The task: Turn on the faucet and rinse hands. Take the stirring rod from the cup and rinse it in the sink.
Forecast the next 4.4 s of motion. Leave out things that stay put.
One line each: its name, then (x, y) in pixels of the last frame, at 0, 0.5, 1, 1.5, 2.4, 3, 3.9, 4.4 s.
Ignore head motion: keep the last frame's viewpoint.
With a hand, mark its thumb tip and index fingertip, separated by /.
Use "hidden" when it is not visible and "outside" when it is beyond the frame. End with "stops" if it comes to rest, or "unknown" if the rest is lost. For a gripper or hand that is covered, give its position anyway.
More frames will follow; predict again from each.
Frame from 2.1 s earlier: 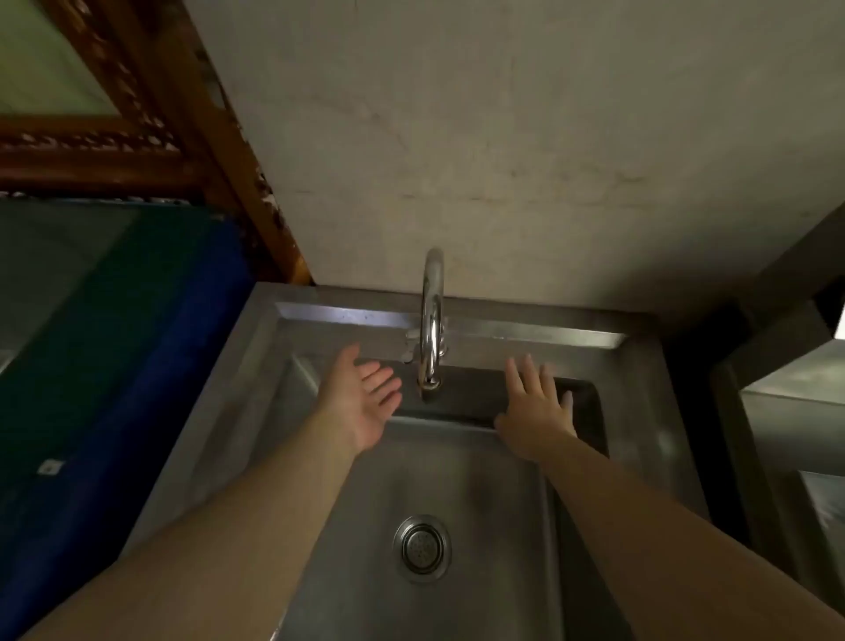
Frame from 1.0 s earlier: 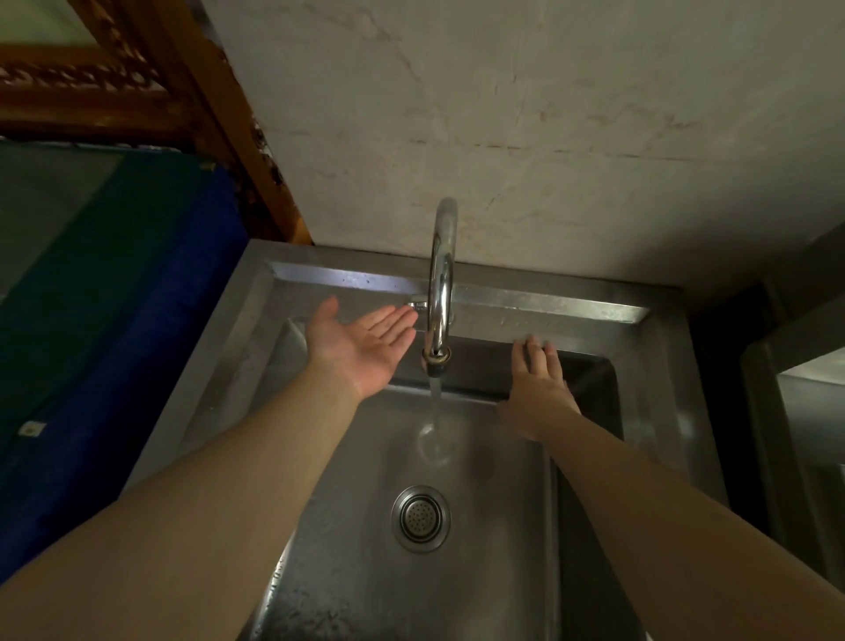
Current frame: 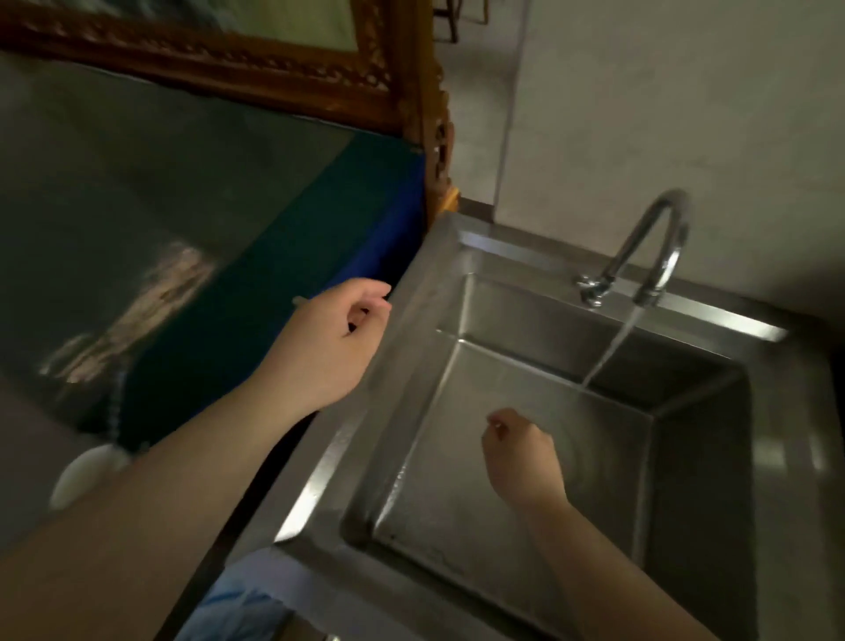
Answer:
twisted metal stirring rod with fork end: hidden (25, 440) (65, 431) (69, 427) (82, 430) (108, 423) (620, 399) (703, 395)
left hand: (382, 310)/(393, 290) outside (80, 511)/(70, 460) (84, 504)/(89, 458) (86, 503)/(89, 455) (19, 493)/(20, 466) (504, 373)/(512, 369) (589, 357)/(600, 356)
right hand: (492, 430)/(483, 428) (145, 462)/(144, 467) (120, 420)/(110, 432) (126, 419)/(121, 432) (141, 415)/(127, 425) (176, 403)/(164, 414) (633, 405)/(613, 405) (696, 410)/(683, 405)

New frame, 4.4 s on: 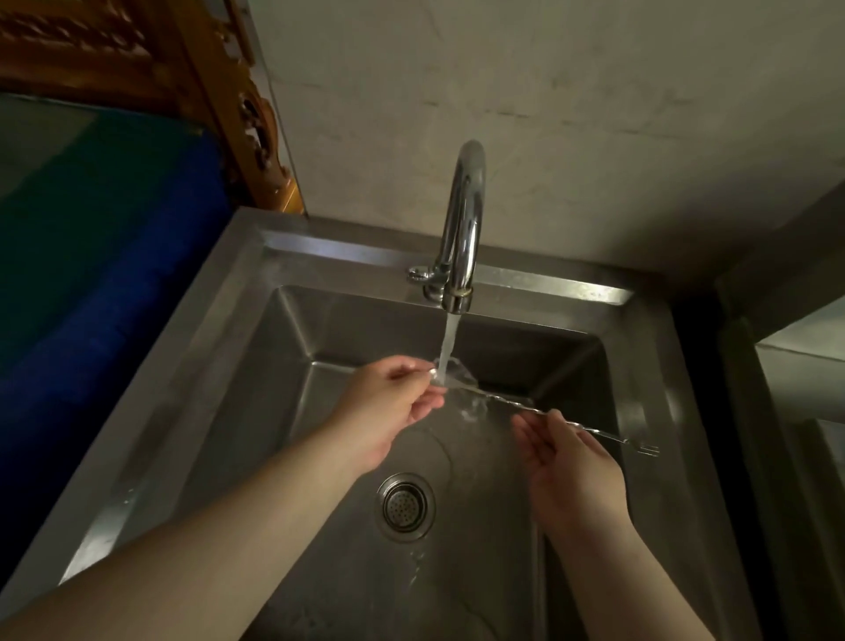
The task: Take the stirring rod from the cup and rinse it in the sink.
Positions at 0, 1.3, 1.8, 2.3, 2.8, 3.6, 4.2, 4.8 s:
twisted metal stirring rod with fork end: (544, 414) (466, 443) (431, 374) (388, 347) (364, 351) (467, 450) (448, 444) (442, 481)
left hand: (422, 376)/(434, 373) (437, 364)/(449, 352) (397, 331)/(404, 323) (321, 304)/(311, 286) (297, 322)/(288, 302) (454, 393)/(455, 363) (435, 382)/(439, 360) (297, 429)/(267, 379)
right hand: (550, 415)/(536, 412) (444, 396)/(433, 404) (455, 406)/(444, 414) (457, 392)/(443, 402) (451, 399)/(444, 389) (469, 523)/(465, 517) (441, 483)/(438, 470) (445, 497)/(440, 511)

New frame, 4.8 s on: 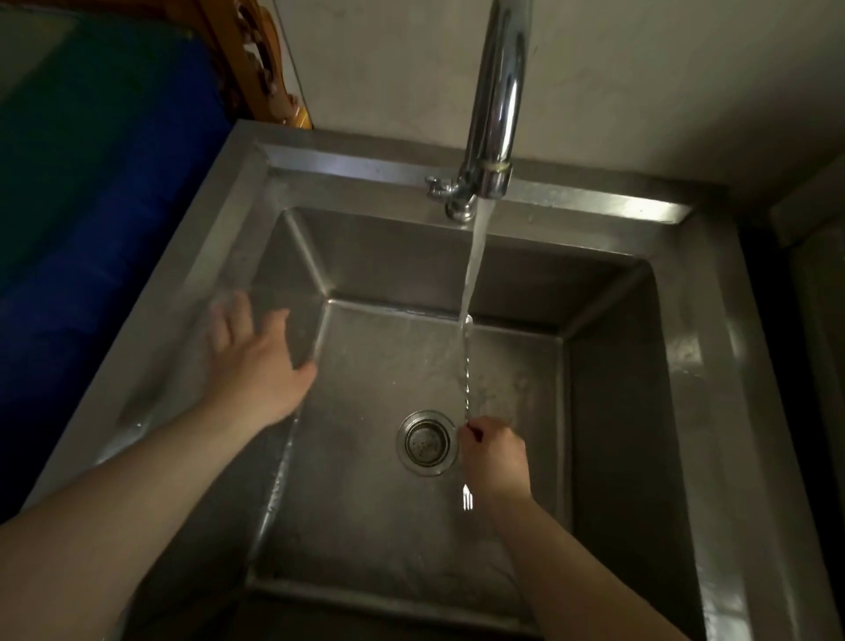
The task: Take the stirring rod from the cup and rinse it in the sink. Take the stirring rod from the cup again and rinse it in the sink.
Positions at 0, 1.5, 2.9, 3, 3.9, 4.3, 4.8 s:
twisted metal stirring rod with fork end: (467, 412) (485, 462) hidden hidden hidden hidden hidden
twisted metal stirring rod with fork end: hidden hidden outside outside outside outside (183, 417)
left hand: (312, 358)/(277, 306) (298, 366)/(272, 310) outside outside outside outside outside
right hand: (470, 432)/(464, 445) (490, 469)/(488, 482) outside outside outside outside (287, 369)/(248, 386)

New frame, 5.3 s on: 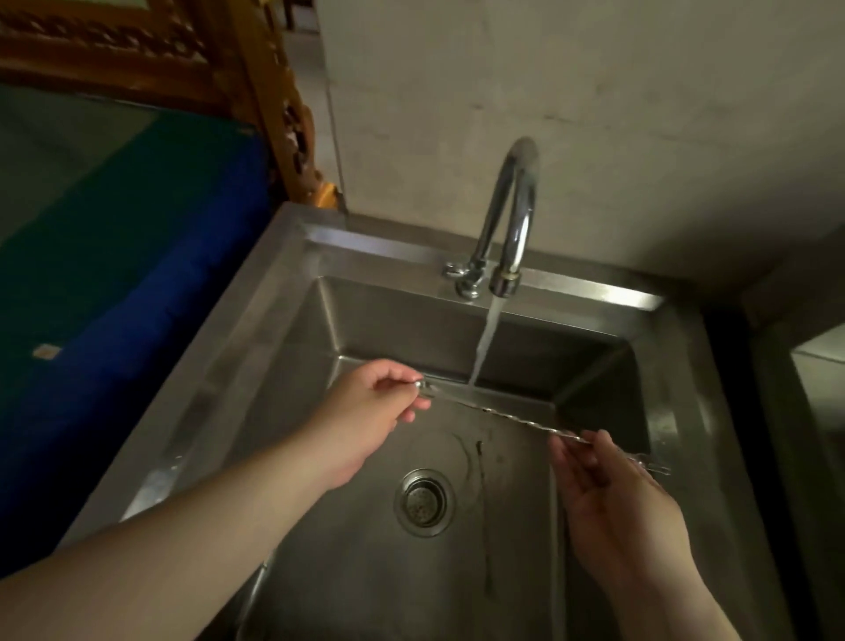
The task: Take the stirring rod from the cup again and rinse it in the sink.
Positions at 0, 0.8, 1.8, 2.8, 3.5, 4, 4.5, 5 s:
twisted metal stirring rod with fork end: (539, 426) (503, 367) (506, 402) (467, 357) (475, 372) (478, 413) (481, 478) (470, 518)
left hand: (410, 391)/(420, 384) (486, 360)/(504, 360) (493, 341)/(503, 338) (433, 319)/(447, 320) (456, 400)/(467, 404) (458, 393)/(468, 398) (444, 414)/(432, 401) (313, 410)/(297, 376)
right hand: (593, 431)/(579, 427) (492, 365)/(476, 364) (483, 373)/(473, 371) (490, 402)/(474, 397) (476, 324)/(469, 330) (528, 491)/(520, 484) (479, 494)/(471, 508) (477, 535)/(469, 536)

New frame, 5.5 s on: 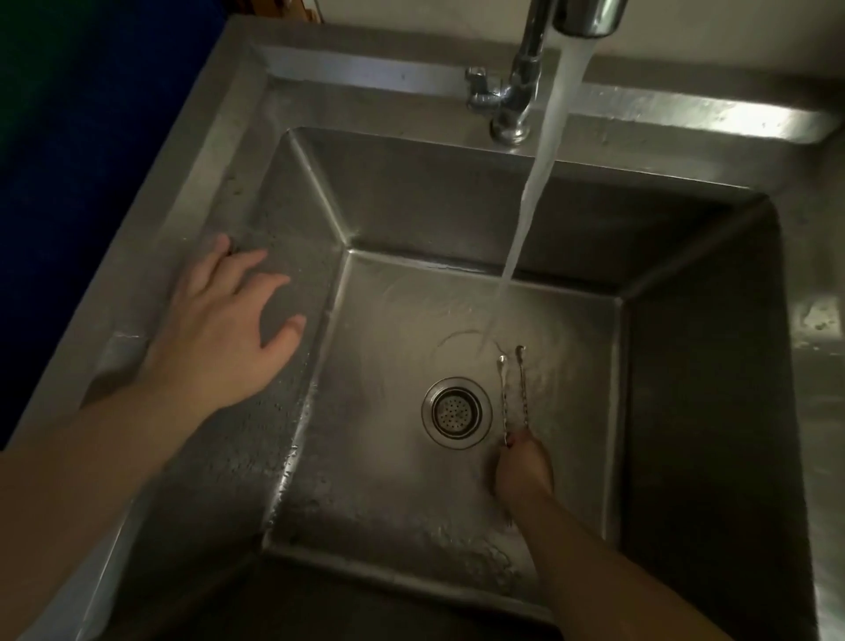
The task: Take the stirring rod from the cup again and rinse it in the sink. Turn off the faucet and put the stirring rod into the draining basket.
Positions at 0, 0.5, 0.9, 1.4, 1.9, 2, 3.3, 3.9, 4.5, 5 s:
twisted metal stirring rod with fork end: (506, 436) (503, 440) (503, 440) (503, 440) (503, 440) (503, 440) (496, 428) (435, 407) hidden hidden
left hand: (297, 316)/(279, 277) (300, 321)/(288, 282) (302, 320)/(286, 278) (302, 320)/(288, 282) (307, 327)/(288, 281) (316, 332)/(291, 281) (487, 449)/(485, 459) (440, 424)/(434, 424) unknown
right hand: (509, 449)/(506, 447) (531, 304)/(523, 296) (500, 156)/(486, 62) (511, 182)/(476, 94) (520, 208)/(492, 137) (540, 226)/(517, 172) (532, 450)/(529, 453) (511, 456)/(513, 462) unknown

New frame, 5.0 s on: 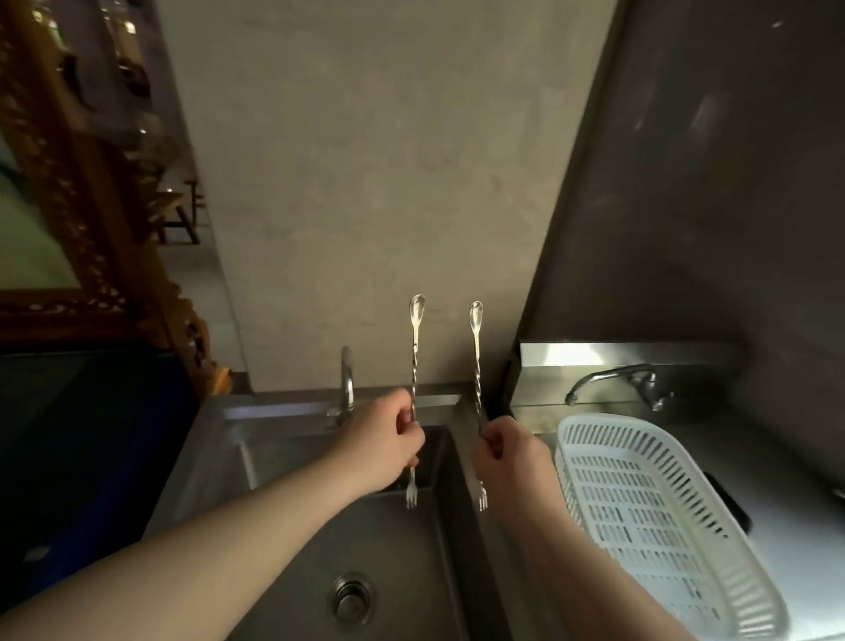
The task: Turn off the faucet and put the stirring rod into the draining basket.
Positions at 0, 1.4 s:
twisted metal stirring rod with fork end: (479, 403) (661, 508)
twisted metal stirring rod with fork end: (413, 400) (632, 500)
left hand: (416, 425)/(406, 432) (631, 535)/(637, 534)
right hand: (479, 441)/(480, 454) (674, 553)/(662, 555)

